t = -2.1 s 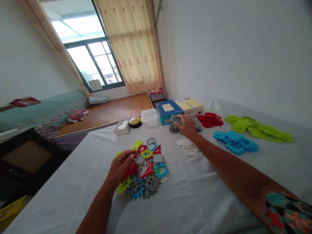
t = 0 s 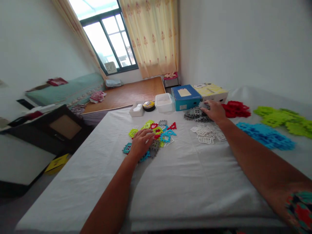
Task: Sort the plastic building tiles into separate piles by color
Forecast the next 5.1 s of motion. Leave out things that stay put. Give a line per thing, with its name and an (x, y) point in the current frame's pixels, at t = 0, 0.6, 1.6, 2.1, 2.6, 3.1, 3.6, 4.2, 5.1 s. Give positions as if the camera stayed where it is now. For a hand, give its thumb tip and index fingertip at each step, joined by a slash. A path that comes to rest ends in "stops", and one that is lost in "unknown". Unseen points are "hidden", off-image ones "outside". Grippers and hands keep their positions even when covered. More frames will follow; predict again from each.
gray square tile: (155, 148) (155, 148) (155, 148) (155, 148) (155, 148) (156, 148) (160, 142) (184, 111) hidden
left hand: (153, 138)/(157, 136) (155, 147)/(158, 138) (150, 138)/(154, 135) (151, 143)/(153, 137) (150, 147)/(152, 145) (155, 151)/(157, 149) (156, 143)/(160, 142) (152, 138)/(155, 135) (145, 140)/(148, 137)
right hand: (200, 107)/(203, 103) (167, 140)/(163, 137) (214, 105)/(215, 106) (184, 118)/(182, 117) (173, 137)/(170, 137) (171, 139)/(169, 140) (165, 143)/(163, 143) (185, 116)/(187, 113) (175, 134)/(171, 134)

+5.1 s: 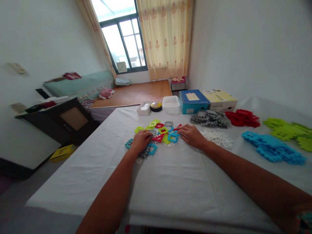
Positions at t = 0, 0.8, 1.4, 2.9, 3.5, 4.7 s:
gray plastic tile: (153, 133) (167, 137) (169, 139) hidden hidden hidden
gray square tile: (144, 153) (144, 153) (144, 153) (144, 153) (144, 153) (163, 141)
blue square frame tile: (152, 149) (152, 149) (152, 149) (152, 149) (152, 149) (162, 146)
left hand: (150, 138)/(153, 136) (165, 143)/(168, 141) (166, 145)/(169, 143) (149, 140)/(148, 133) (141, 146)/(143, 138) (158, 142)/(161, 130)
right hand: (181, 135)/(177, 135) (172, 144)/(169, 134) (172, 145)/(170, 138) (182, 133)/(177, 130) (182, 134)/(177, 131) (168, 151)/(163, 137)

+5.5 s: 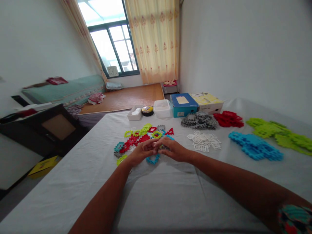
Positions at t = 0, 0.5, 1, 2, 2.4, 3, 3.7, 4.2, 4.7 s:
gray square tile: (161, 146) (159, 143) (177, 118) hidden hidden hidden hidden hidden hidden
gray square frame tile: (161, 128) (161, 128) (161, 128) (161, 128) (161, 128) (161, 128) (190, 115) hidden hidden
left hand: (157, 155)/(161, 142) (154, 147)/(155, 144) (150, 145)/(153, 137) (145, 146)/(148, 141) (152, 149)/(156, 144) (147, 145)/(148, 147) (138, 139)/(140, 139) (129, 141)/(130, 140) (134, 166)/(140, 154)
right hand: (159, 153)/(155, 150) (158, 147)/(155, 141) (176, 125)/(177, 119) (178, 127)/(175, 124) (167, 149)/(163, 143) (165, 130)/(162, 127) (186, 114)/(189, 112) (164, 143)/(160, 142) (164, 145)/(160, 145)

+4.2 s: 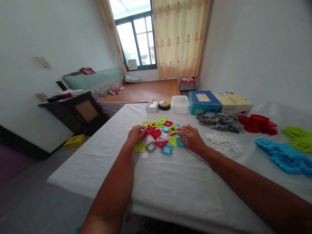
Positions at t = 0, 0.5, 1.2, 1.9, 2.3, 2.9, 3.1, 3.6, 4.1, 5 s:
gray square frame tile: (151, 147) (151, 146) (167, 137) (201, 116) hidden hidden hidden hidden hidden hidden
lime green square frame tile: (173, 130) (173, 130) (173, 130) (173, 130) (173, 130) (176, 135) (178, 134) (186, 134) outside hidden
lime green plastic tile: (173, 140) (173, 140) (173, 140) (173, 140) (173, 140) (173, 140) (173, 140) (176, 141) (176, 137) (179, 143)
left hand: (146, 130)/(147, 129) (150, 152)/(155, 143) (169, 140)/(166, 140) (166, 138)/(169, 136) (161, 136)/(160, 139) (168, 139)/(169, 139) (174, 148)/(174, 141) (172, 146)/(174, 140) (171, 142)/(172, 135) (175, 149)/(179, 138)
right hand: (180, 137)/(176, 135) (180, 138)/(175, 137) (170, 150)/(165, 140) (200, 119)/(200, 114) (180, 147)/(176, 140) (177, 140)/(178, 136) (178, 139)/(179, 135) (186, 137)/(184, 130) outside (184, 149)/(181, 139)

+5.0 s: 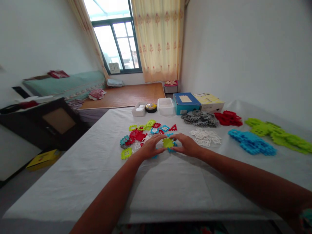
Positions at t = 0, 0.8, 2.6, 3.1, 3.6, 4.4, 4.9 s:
lime green plastic tile: (168, 143) (283, 131) hidden hidden hidden hidden hidden
red triangular tile: (173, 128) (173, 128) (218, 115) hidden hidden hidden hidden
red triangular tile: (151, 147) (151, 147) (151, 147) (151, 147) (151, 147) (186, 125) (228, 112)
left hand: (165, 149)/(168, 138) (131, 132)/(131, 132) (148, 138)/(150, 139) (147, 138)/(150, 138) (146, 138)/(149, 138) (144, 137)/(146, 137) (144, 137)/(146, 136)
right hand: (173, 148)/(169, 139) (271, 126)/(270, 120) (214, 118)/(214, 117) (233, 123)/(234, 121) (177, 143)/(174, 143) (182, 134)/(178, 127) (228, 116)/(226, 111)

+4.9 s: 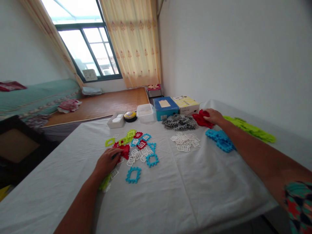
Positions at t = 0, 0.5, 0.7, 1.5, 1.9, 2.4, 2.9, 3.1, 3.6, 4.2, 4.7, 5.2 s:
red square frame tile: (142, 144) (142, 144) (142, 144) (142, 145) (144, 143) (142, 138) (186, 113) (206, 112) hidden hidden hidden hidden
red plastic tile: hidden hidden hidden hidden hidden hidden (125, 150) (125, 150) (125, 150) (126, 150) (156, 137) (206, 113)
left hand: (121, 154)/(124, 152) (121, 154)/(124, 152) (121, 154)/(124, 152) (121, 154)/(125, 153) (121, 154)/(125, 153) (121, 154)/(126, 153) (120, 154)/(125, 153) (120, 154)/(124, 153) (114, 152)/(118, 149) (113, 152)/(118, 148) (112, 152)/(116, 149) (112, 152)/(115, 149)

